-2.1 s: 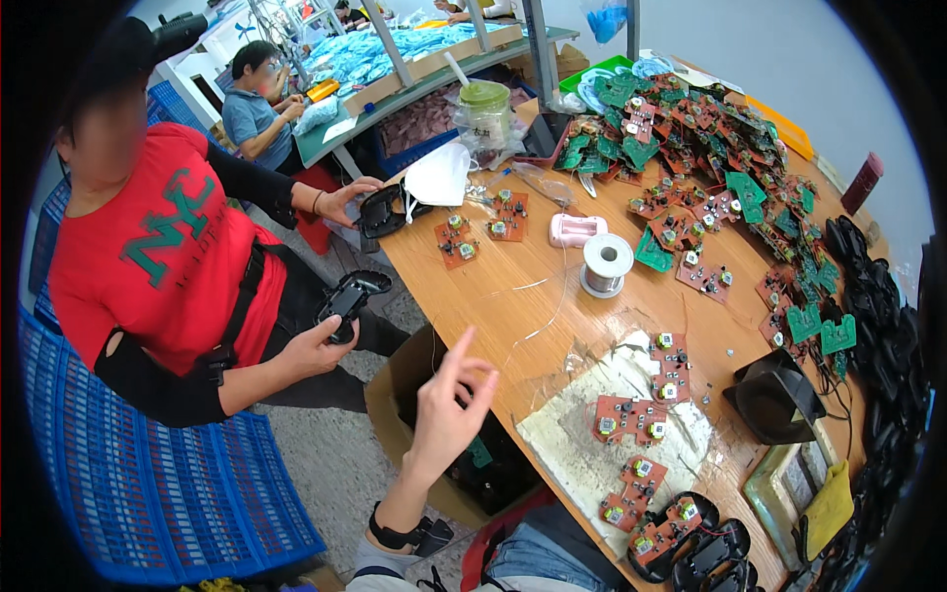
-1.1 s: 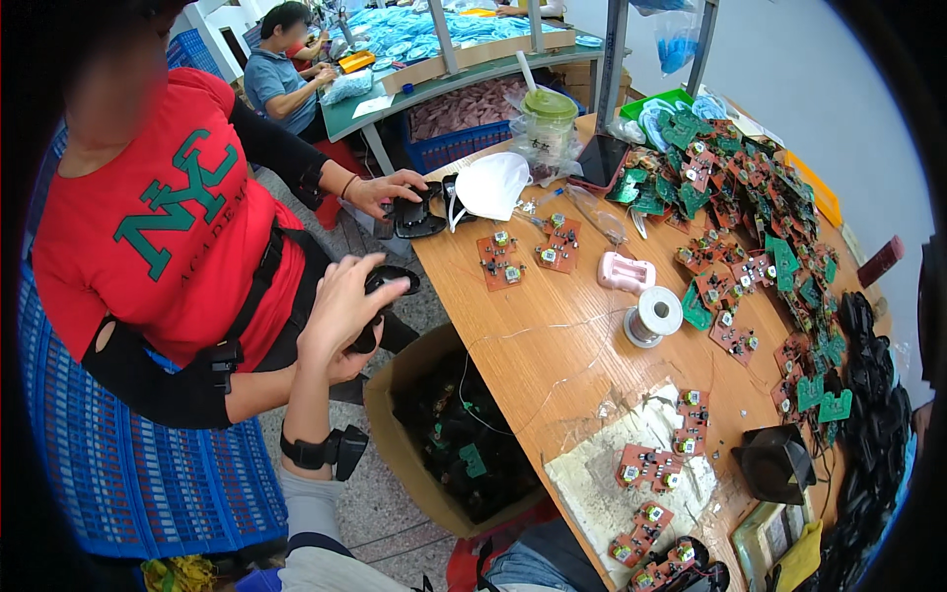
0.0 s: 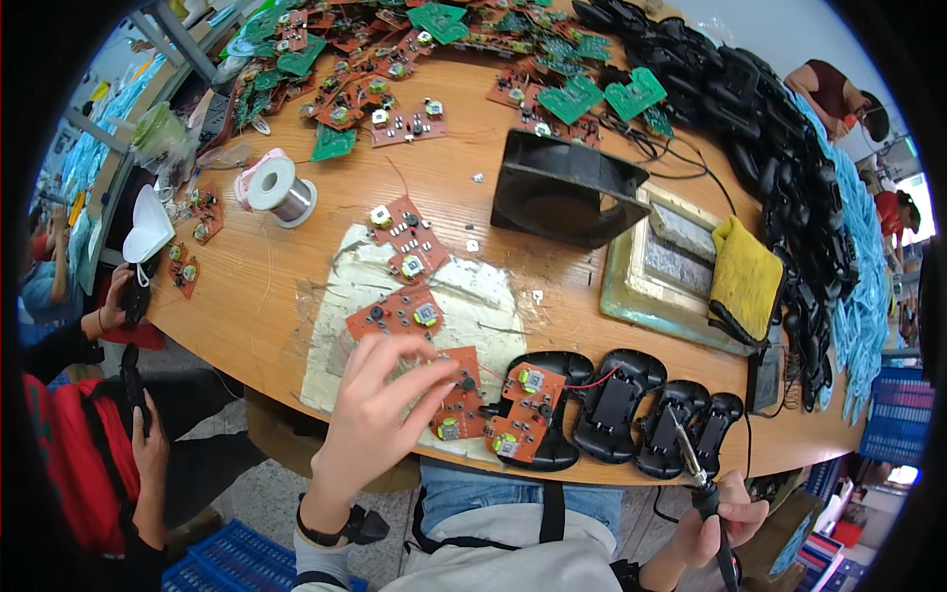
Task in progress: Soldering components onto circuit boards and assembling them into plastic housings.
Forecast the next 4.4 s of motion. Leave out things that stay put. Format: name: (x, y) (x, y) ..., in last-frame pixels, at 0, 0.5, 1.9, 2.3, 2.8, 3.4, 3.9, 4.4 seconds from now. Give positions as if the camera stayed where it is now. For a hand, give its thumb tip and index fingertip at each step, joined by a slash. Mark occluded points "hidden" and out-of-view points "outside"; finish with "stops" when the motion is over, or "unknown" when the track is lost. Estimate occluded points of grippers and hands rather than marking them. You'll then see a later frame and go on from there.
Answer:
soldering iron with black handle: (706, 499) (708, 473) (702, 452) (700, 442) (686, 432) (678, 422) (675, 421) (678, 407)
left hand: (434, 386)/(442, 363) (445, 371)/(453, 349) (586, 380)/(586, 370) (588, 384)/(597, 371) (586, 383)/(596, 368) stops
right hand: (716, 518)/(731, 509) (721, 495)/(734, 484) (703, 469)/(726, 453) (700, 462)/(723, 441) (692, 458)/(712, 436) (687, 444)/(701, 432) (679, 435)/(696, 434) (681, 419)/(699, 419)

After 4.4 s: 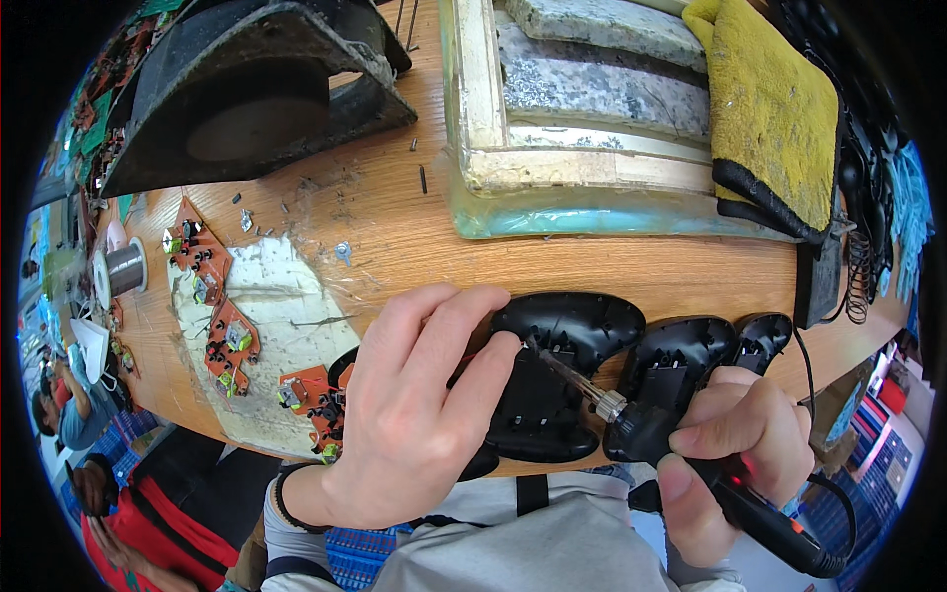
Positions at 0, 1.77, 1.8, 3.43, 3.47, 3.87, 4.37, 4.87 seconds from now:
soldering iron with black handle: (645, 432) (712, 478) (708, 474) (694, 495) (694, 494) (684, 491) (665, 489) (645, 483)
orange circuit board with wires: (391, 417) (391, 417) (391, 417) (406, 392) (406, 390) (405, 391) (392, 369) (389, 371)
left hand: (477, 371)/(493, 336) (272, 467)/(246, 437) (307, 469)/(279, 442) (496, 463)/(507, 449) (496, 461)/(507, 447) (509, 455)/(509, 443) (510, 431)/(519, 420) (509, 431)/(518, 423)
right hand: (635, 482)/(691, 449) (735, 515)/(758, 479) (731, 514)/(755, 478) (708, 521)/(726, 490) (706, 520)/(726, 490) (698, 515)/(717, 487) (678, 508)/(696, 489) (650, 504)/(673, 493)

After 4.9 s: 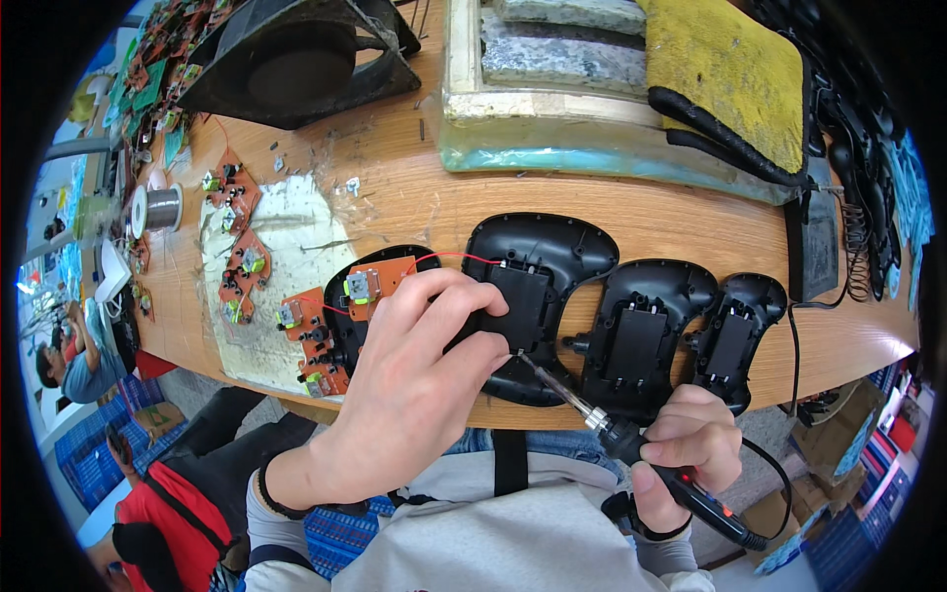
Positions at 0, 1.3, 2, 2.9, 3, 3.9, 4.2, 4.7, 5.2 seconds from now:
soldering iron with black handle: (623, 440) (657, 463) (687, 441) (732, 440) (731, 433) (746, 411) (741, 407) (739, 404) (746, 416)
orange circuit board with wires: (376, 290) (376, 287) (386, 324) stops
orange circuit board with wires: (244, 277) (244, 277) (244, 277) (529, 355) (546, 346) (530, 325) (520, 327) (557, 336) (561, 359)
left hand: (483, 369)/(490, 356) (489, 366)/(493, 350) (242, 317)/(201, 288) (487, 359)/(554, 260) (513, 352)/(561, 250) (480, 279)/(479, 245) (454, 284)/(447, 259) (561, 266)/(569, 238) (585, 311)/(592, 285)
right hand: (629, 466)/(653, 451) (652, 487)/(675, 484) (687, 473)/(716, 461) (736, 471)/(751, 462) (736, 465)/(750, 454) (753, 442)/(769, 426) (750, 437)/(767, 421) (744, 436)/(768, 418) (750, 446)/(780, 422)

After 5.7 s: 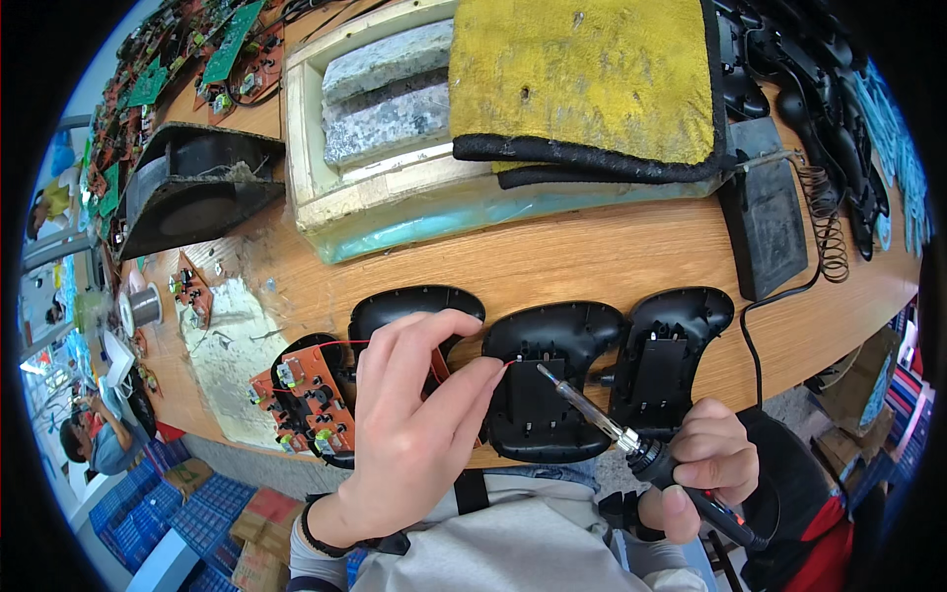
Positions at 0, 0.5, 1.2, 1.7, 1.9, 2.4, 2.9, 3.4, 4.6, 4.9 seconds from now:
soldering iron with black handle: (651, 462) (625, 453) (602, 466) (599, 466) (615, 482) (642, 477) (646, 482) (654, 492) (632, 498) (628, 504)
orange circuit board with wires: (438, 370) (447, 383) hidden hidden hidden hidden hidden (420, 376) (411, 376) (410, 374)
right hand: (654, 489)/(684, 468) (629, 482)/(650, 464) (609, 496)/(628, 494) (606, 499)/(621, 497) (620, 513)/(638, 506) (640, 508)/(670, 498) (643, 517)/(674, 504) (652, 527)/(681, 511) (634, 523)/(653, 511) (630, 524)/(648, 520)

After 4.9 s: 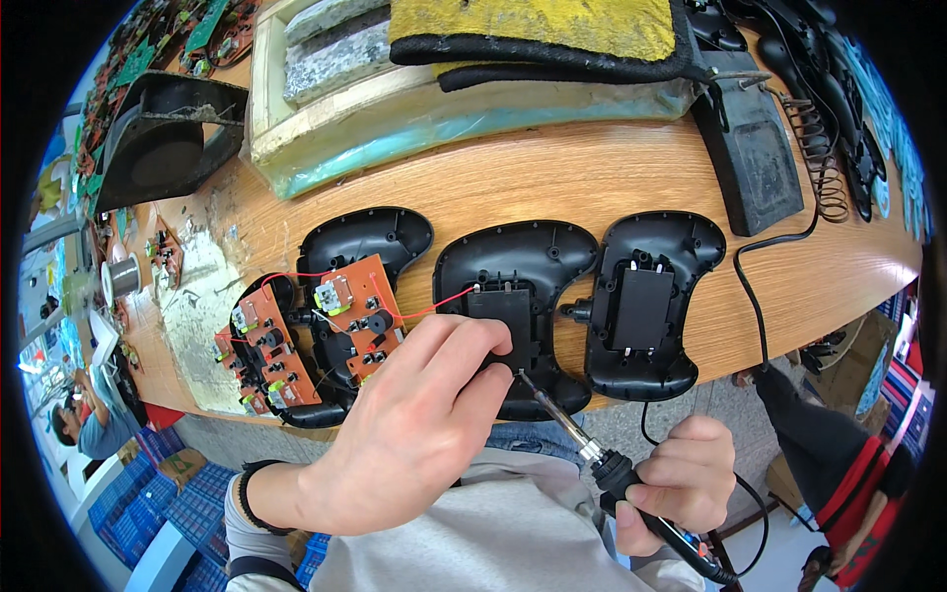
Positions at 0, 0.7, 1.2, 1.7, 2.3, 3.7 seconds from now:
soldering iron with black handle: (614, 474) (597, 481) (637, 491) (656, 479) (706, 456) (746, 414)
orange circuit board with wires: (166, 252) (166, 252) (166, 252) (166, 252) (166, 252) (541, 381)
left hand: (484, 396)/(494, 379) (485, 393)/(493, 378) (485, 392)/(495, 381) (485, 392)/(495, 382) (152, 289)/(147, 274) (582, 269)/(537, 201)
right hand: (617, 498)/(637, 493) (603, 508)/(617, 509) (636, 514)/(666, 509) (652, 512)/(683, 499) (716, 502)/(738, 477) (754, 447)/(769, 431)

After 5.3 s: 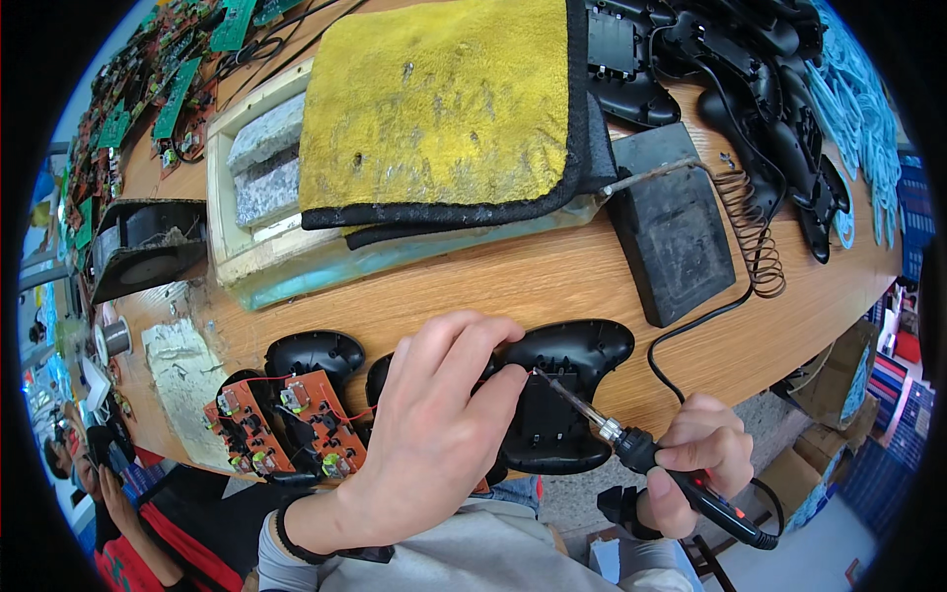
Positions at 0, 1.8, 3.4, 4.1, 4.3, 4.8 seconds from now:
soldering iron with black handle: (636, 448) (699, 485) (671, 481) (630, 501) (630, 502) (616, 509)
orange circuit board with wires: hidden (445, 451) (435, 417) (406, 410) stops
right hand: (648, 478)/(666, 457) (712, 514)/(730, 494) (689, 512)/(705, 483) (630, 525)/(657, 508) (629, 523)/(656, 508) (612, 526)/(633, 526)

